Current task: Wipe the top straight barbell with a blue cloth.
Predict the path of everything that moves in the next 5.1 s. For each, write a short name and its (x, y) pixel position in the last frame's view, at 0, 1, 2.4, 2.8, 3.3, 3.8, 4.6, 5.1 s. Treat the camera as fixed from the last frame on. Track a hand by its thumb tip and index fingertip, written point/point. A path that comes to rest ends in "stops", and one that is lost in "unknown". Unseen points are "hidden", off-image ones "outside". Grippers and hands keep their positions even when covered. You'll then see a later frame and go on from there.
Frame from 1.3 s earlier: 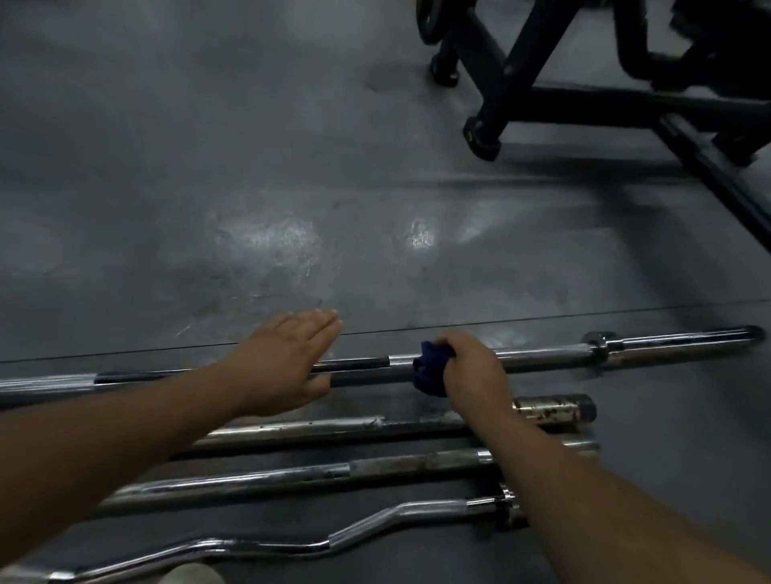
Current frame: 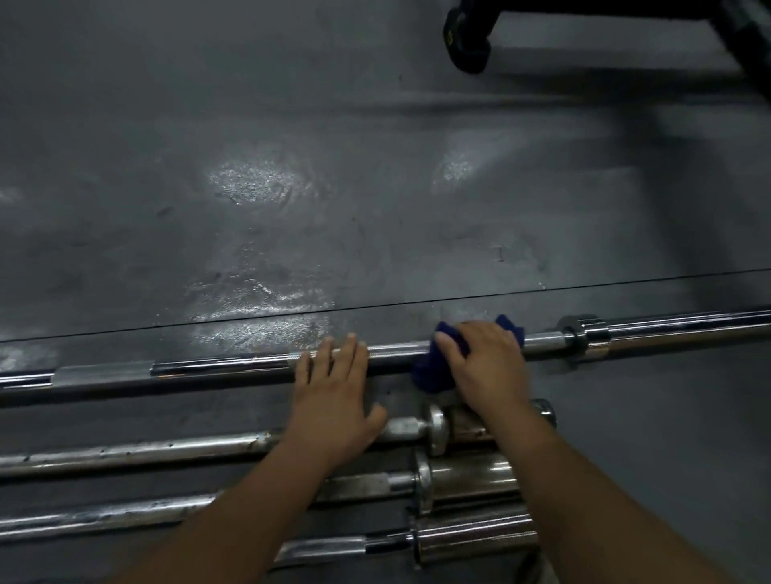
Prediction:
blue cloth: (458, 354) (432, 340) (399, 301) (410, 303) (355, 306) (352, 278) (355, 320) (427, 368)
long straight chrome barbell: (102, 378) (114, 371) (112, 319) (103, 323) (106, 313) (109, 305) (105, 326) (31, 370)
left hand: (380, 404)/(362, 336) (402, 384)/(387, 329) (345, 343)/(338, 300) (321, 366)/(326, 311) (311, 347)/(300, 299) (292, 339)/(279, 288) (289, 365)/(280, 306) (317, 397)/(295, 303)
right hand: (443, 334)/(453, 338) (404, 349)/(398, 323) (375, 309)/(374, 292) (390, 307)/(390, 293) (347, 292)/(356, 275) (320, 289)/(320, 288) (387, 292)/(378, 300) (453, 339)/(426, 330)

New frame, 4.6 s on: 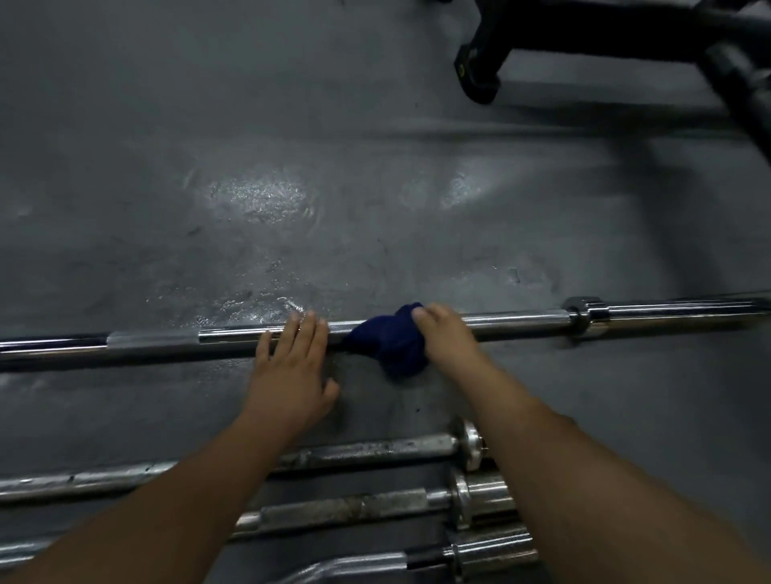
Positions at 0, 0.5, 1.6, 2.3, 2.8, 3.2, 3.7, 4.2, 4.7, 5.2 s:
blue cloth: (390, 340) (486, 388) (504, 316) (477, 338) (403, 361) (468, 296) hidden hidden hidden hidden
long straight chrome barbell: (153, 346) (140, 372) (183, 338) (152, 387) (148, 395) (139, 398) stops
left hand: (328, 383)/(316, 325) (379, 415)/(356, 326) (369, 369)/(352, 324) (356, 401)/(343, 366) (354, 397)/(344, 355) (397, 326)/(387, 222) unknown
right hand: (421, 312)/(412, 320) (511, 361)/(484, 353) (514, 318)/(506, 311) (487, 338)/(482, 334) (409, 368)/(411, 330) (488, 304)/(480, 283) unknown

